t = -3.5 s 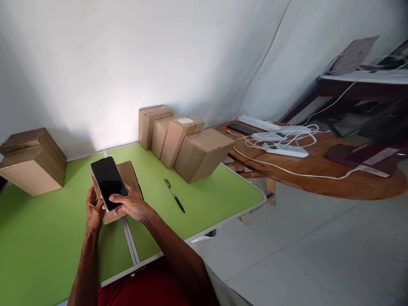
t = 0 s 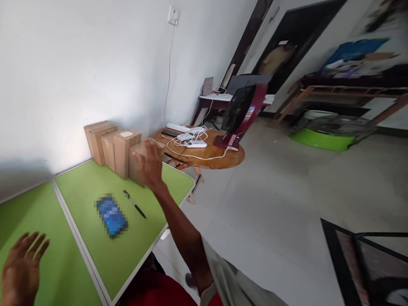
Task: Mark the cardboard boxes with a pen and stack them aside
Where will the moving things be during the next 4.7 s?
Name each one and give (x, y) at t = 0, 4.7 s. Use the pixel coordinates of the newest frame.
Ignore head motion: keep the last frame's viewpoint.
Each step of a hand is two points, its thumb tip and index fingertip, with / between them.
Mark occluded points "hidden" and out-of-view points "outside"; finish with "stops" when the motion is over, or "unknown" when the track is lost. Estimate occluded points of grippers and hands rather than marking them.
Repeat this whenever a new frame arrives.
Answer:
brown cardboard box with torn corner: (143, 163) (57, 263)
left hand: (27, 234)/(34, 226) (45, 227)/outside
right hand: (133, 153)/(138, 142) (60, 237)/(57, 209)

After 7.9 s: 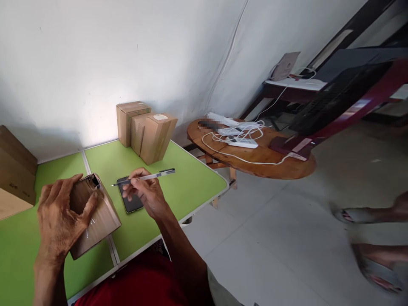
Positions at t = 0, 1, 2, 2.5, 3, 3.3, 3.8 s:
black smartphone: (131, 197) (131, 197) (131, 197) (122, 196) hidden hidden hidden
pen with black cap: (145, 177) (126, 181) (145, 181) (149, 185) stops
right hand: (129, 179)/(130, 181) (104, 189)/(107, 195) (133, 196)/(141, 190) (123, 202)/(128, 202) (120, 212)/(116, 191) (110, 227)/(110, 201) (120, 218)/(114, 196)

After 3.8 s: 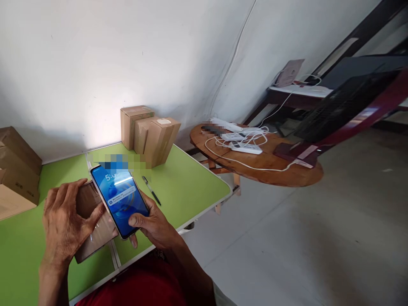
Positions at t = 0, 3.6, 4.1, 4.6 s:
black smartphone: (121, 198) (136, 203) stops
right hand: (123, 220)/(117, 197) (140, 177)/(140, 173) (183, 121)/(172, 124) (154, 153)/(154, 143)

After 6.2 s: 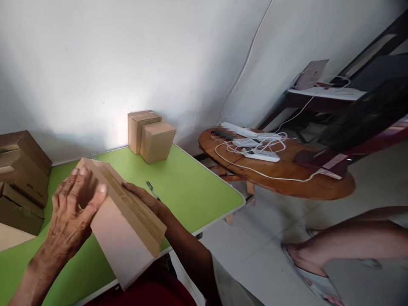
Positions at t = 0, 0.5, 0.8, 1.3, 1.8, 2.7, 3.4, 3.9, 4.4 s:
pen with black cap: (153, 190) (153, 190) (153, 190) (153, 190) (153, 190) (153, 190) (153, 190) (158, 191) (152, 213)
taped cardboard box with white label: (121, 221) (67, 194) (77, 204) (97, 235) (109, 229) (115, 236) (118, 230) (118, 231) (116, 236)
left hand: (85, 204)/(102, 186) (87, 217)/(75, 203) (77, 211)/(77, 203) unknown

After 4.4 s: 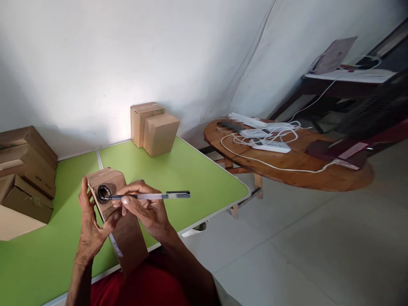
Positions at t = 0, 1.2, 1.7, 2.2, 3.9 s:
pen with black cap: (150, 196) (153, 186) (159, 178) (155, 182) (155, 182)
taped cardboard box with white label: (119, 221) (116, 221) (113, 216) (112, 215) (85, 204)
left hand: (119, 210)/(83, 178) (113, 207)/(78, 178) (112, 205)/(77, 177) (112, 209)/(75, 180) (92, 210)/(65, 185)
right hand: (119, 200)/(116, 200) (99, 193)/(103, 190) (159, 182)/(160, 186) (140, 197)/(151, 189) (120, 224)/(105, 204)

